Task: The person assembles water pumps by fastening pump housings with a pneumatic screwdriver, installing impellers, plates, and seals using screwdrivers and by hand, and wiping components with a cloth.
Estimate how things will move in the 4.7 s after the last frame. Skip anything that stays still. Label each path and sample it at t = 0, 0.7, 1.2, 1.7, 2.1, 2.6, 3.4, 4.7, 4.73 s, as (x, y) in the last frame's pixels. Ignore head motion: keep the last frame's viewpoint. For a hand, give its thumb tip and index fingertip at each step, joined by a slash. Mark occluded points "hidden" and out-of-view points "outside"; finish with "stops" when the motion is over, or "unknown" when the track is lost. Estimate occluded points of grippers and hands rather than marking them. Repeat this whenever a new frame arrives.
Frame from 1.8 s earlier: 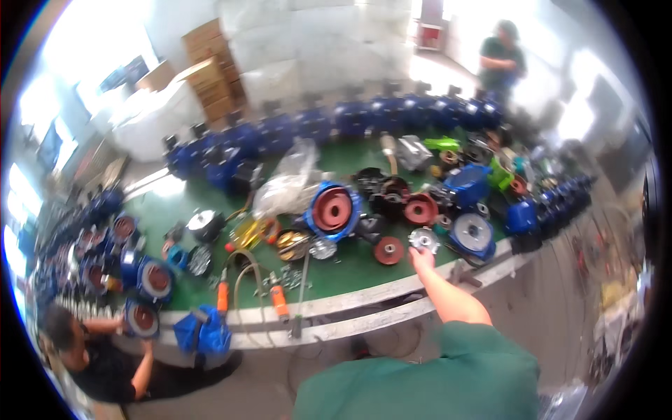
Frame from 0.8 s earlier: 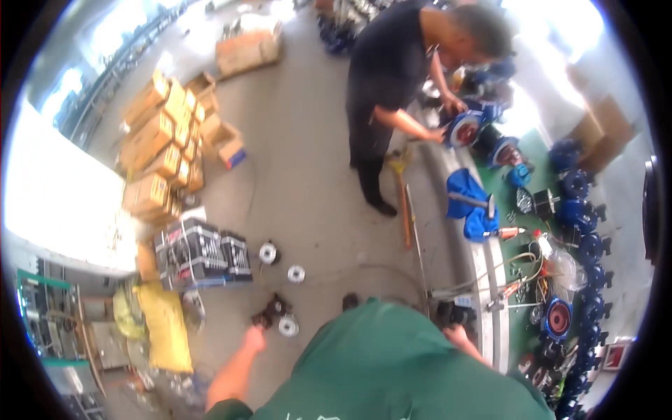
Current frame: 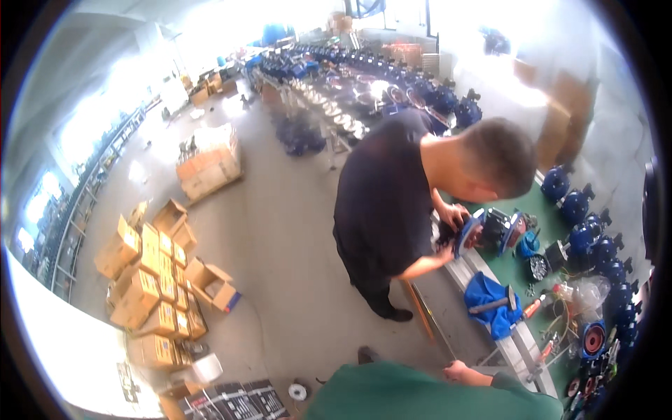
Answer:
left hand: (291, 415)/(286, 413) (246, 317)/(244, 319) (229, 242)/(226, 243) (252, 210)/(251, 211) (297, 164)/(298, 161) (340, 135)/(345, 123) (337, 132)/(344, 125) stops
right hand: (443, 373)/(446, 372) (399, 346)/(402, 350) (348, 317)/(351, 323) (337, 264)/(339, 271) (359, 205)/(364, 211) (420, 124)/(426, 126) (470, 109)/(481, 109) (477, 106)/(485, 110) (476, 106)/(484, 110)

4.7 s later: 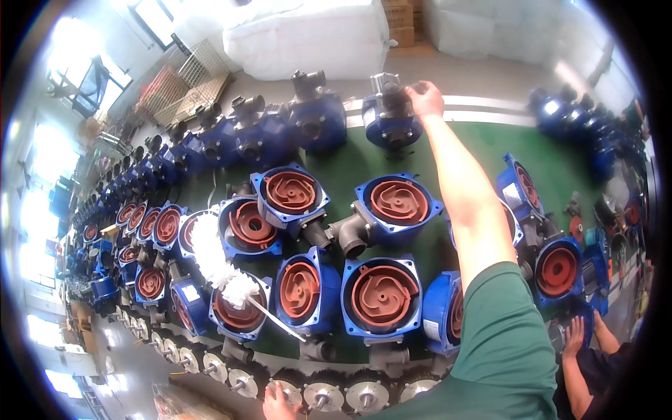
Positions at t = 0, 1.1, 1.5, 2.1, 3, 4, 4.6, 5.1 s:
blue water pump with black motor: (392, 118) (397, 122) (393, 132) (395, 131) (432, 144) outside outside outside
left hand: (290, 399)/(277, 381) (289, 397)/(277, 379) (292, 398)/(277, 379) (290, 398)/(278, 380) (304, 405)/(280, 384) (306, 396)/(285, 370) (295, 401)/(286, 381) (315, 389)/(307, 381)
right hand: (407, 88)/(421, 82) (417, 98)/(424, 86) (393, 110)/(403, 97) (390, 131)/(392, 124) (444, 140)/(448, 139) outside outside outside

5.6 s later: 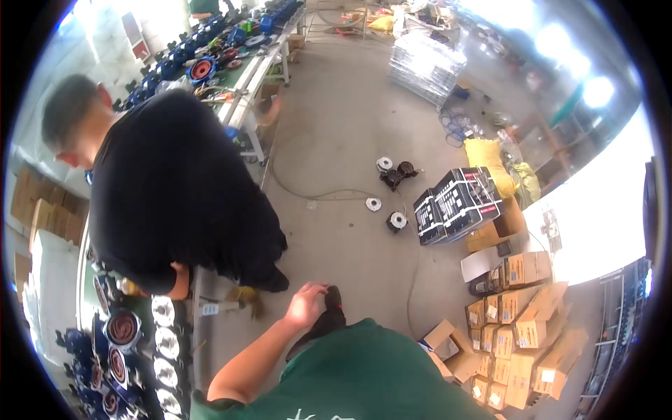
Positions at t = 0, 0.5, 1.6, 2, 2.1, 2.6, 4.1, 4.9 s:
blue water pump with black motor: hidden hidden (294, 56) (240, 61) (241, 64) (242, 54) (244, 68) (255, 64)
left hand: (314, 298)/(325, 289) (350, 167)/(350, 166) (279, 77)/(283, 83) (231, 78)/(237, 81) (227, 77)/(231, 85) (235, 54)/(229, 56) (236, 94)/(241, 89) (242, 76)/(244, 81)
right hand: (426, 342)/(434, 340) (434, 268)/(441, 270) (307, 53)/(306, 53) (243, 54)/(238, 55) (242, 55)/(236, 59) (278, 59)/(275, 64) (245, 46)/(243, 48) (262, 48)/(262, 51)

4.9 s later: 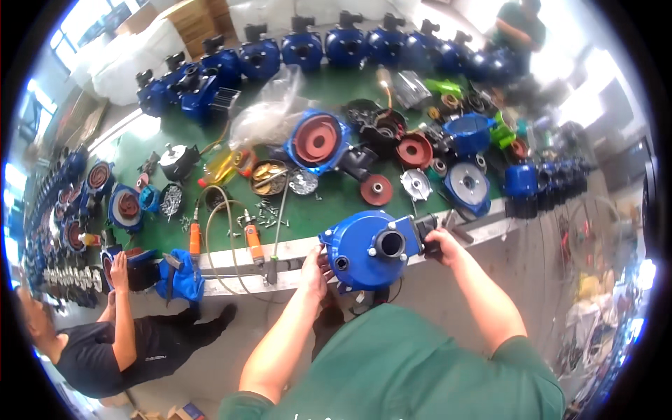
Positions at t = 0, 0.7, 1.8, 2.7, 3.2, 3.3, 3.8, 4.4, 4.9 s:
orange pneumatic screwdriver with hose: (254, 243) (254, 243) (254, 243) (254, 243) (254, 243) (254, 243) (258, 236) (285, 251) (342, 273)
left hand: (317, 247)/(326, 245) (355, 294)/(348, 281) (379, 296)/(376, 284) (370, 258)/(363, 242) (362, 250)/(354, 236) (340, 247)/(335, 236) (270, 256)/(256, 253) (297, 278)/(289, 262) (345, 285)/(342, 263)
right hand: (428, 239)/(424, 238) (410, 251)/(413, 241) (388, 240)/(386, 216) (449, 251)/(448, 243) (430, 264)/(429, 255) (419, 256)/(418, 241) (379, 247)/(382, 224) (377, 253)/(385, 226) (337, 283)/(336, 234)

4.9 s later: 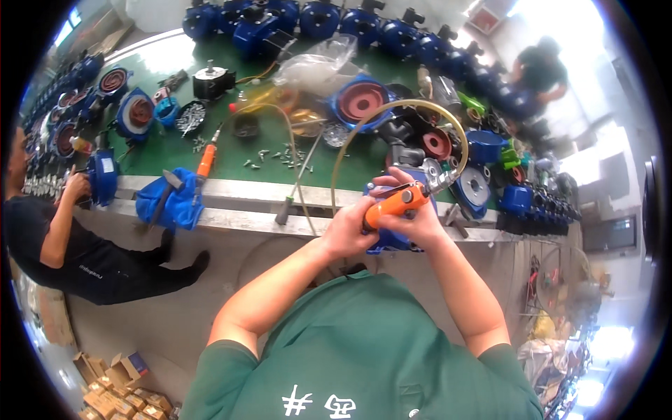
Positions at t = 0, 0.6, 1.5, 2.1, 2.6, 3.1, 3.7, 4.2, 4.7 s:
orange pneumatic screwdriver with hose: (396, 205) (401, 239) (398, 247) (399, 242) (397, 235) (424, 188) (410, 160) (396, 168) (398, 161)
left hand: (377, 229)/(380, 206) (369, 250)/(373, 237) (359, 243)/(359, 237) (354, 238)/(360, 236) (355, 239)/(357, 231) (360, 242)/(363, 235) (360, 197)/(365, 187) (368, 187)/(370, 182) (361, 189)/(363, 181)
right hand: (385, 216)/(389, 172) (385, 247)/(392, 226) (378, 248)/(378, 237) (377, 246)/(377, 235) (376, 239)/(378, 223) (400, 194)/(407, 174) (397, 173)/(396, 146) (381, 180)/(384, 155) (380, 173)/(384, 156)

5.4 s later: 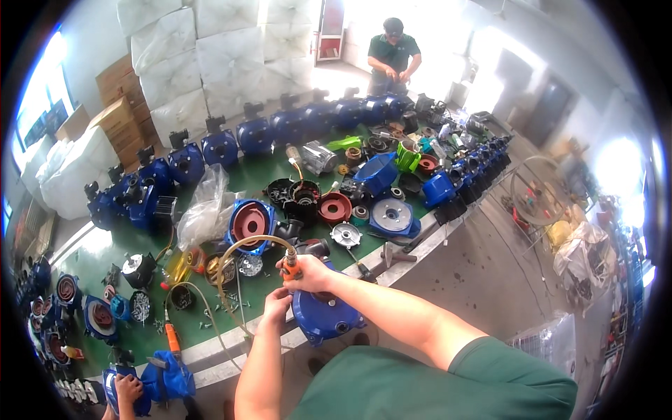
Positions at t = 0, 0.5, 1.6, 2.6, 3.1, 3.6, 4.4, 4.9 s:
blue water pump with black motor: (328, 308) (328, 308) (328, 308) (312, 307) (307, 297) stops
orange pneumatic screwdriver with hose: (292, 271) (299, 272) (307, 268) (348, 299) (362, 309) (328, 325) (314, 336) (310, 339)
left hand: (293, 296)/(292, 287) (297, 294)/(295, 286) (221, 312)/(219, 312) (318, 342)/(298, 337) (283, 337)/(266, 336) (333, 332)/(324, 330) (321, 327)/(306, 328) (314, 338)/(301, 335)
right hand: (287, 284)/(281, 267) (294, 287)/(286, 269) (300, 284)/(294, 266) (344, 322)/(333, 307) (354, 331)/(348, 317) (333, 341)/(324, 330) (329, 340)/(317, 335) (319, 347)/(311, 344)

